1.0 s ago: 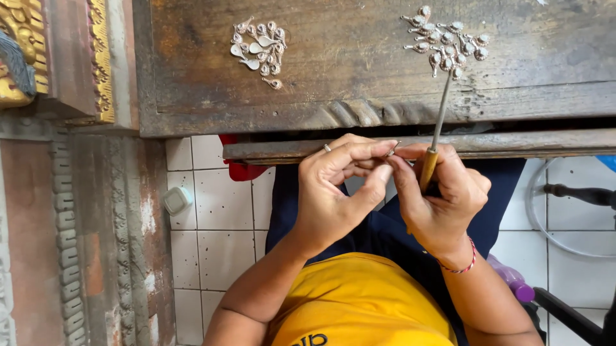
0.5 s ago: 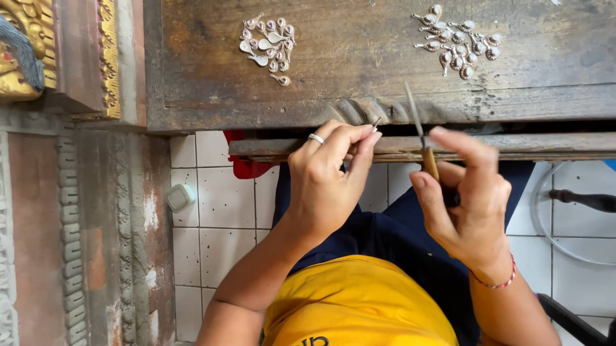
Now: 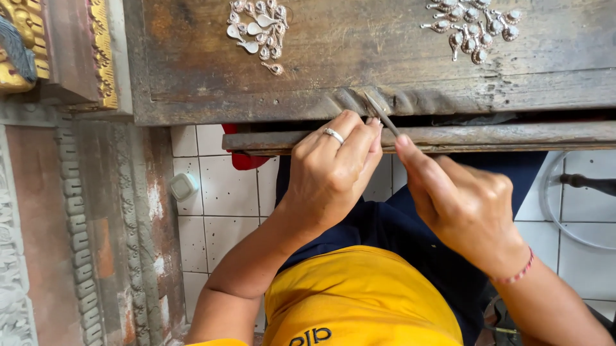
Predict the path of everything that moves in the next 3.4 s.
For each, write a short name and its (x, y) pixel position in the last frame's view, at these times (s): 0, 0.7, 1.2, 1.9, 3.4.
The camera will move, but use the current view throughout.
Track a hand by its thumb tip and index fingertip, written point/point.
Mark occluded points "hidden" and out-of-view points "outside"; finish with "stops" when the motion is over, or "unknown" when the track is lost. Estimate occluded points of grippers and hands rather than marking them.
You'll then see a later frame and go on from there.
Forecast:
metal file with wooden handle: (403, 140) (424, 148) (402, 141) (401, 139) (426, 120)
small silver jewelry piece: (376, 119) (378, 120) (374, 121) (372, 117) (381, 139)
left hand: (373, 125)/(374, 132) (374, 122)/(371, 144) (376, 126)/(376, 136) (378, 122)/(375, 141) (371, 148)/(375, 158)
right hand: (413, 163)/(402, 141) (425, 170)/(424, 141) (415, 162)/(403, 143) (416, 168)/(401, 143) (394, 133)/(393, 137)

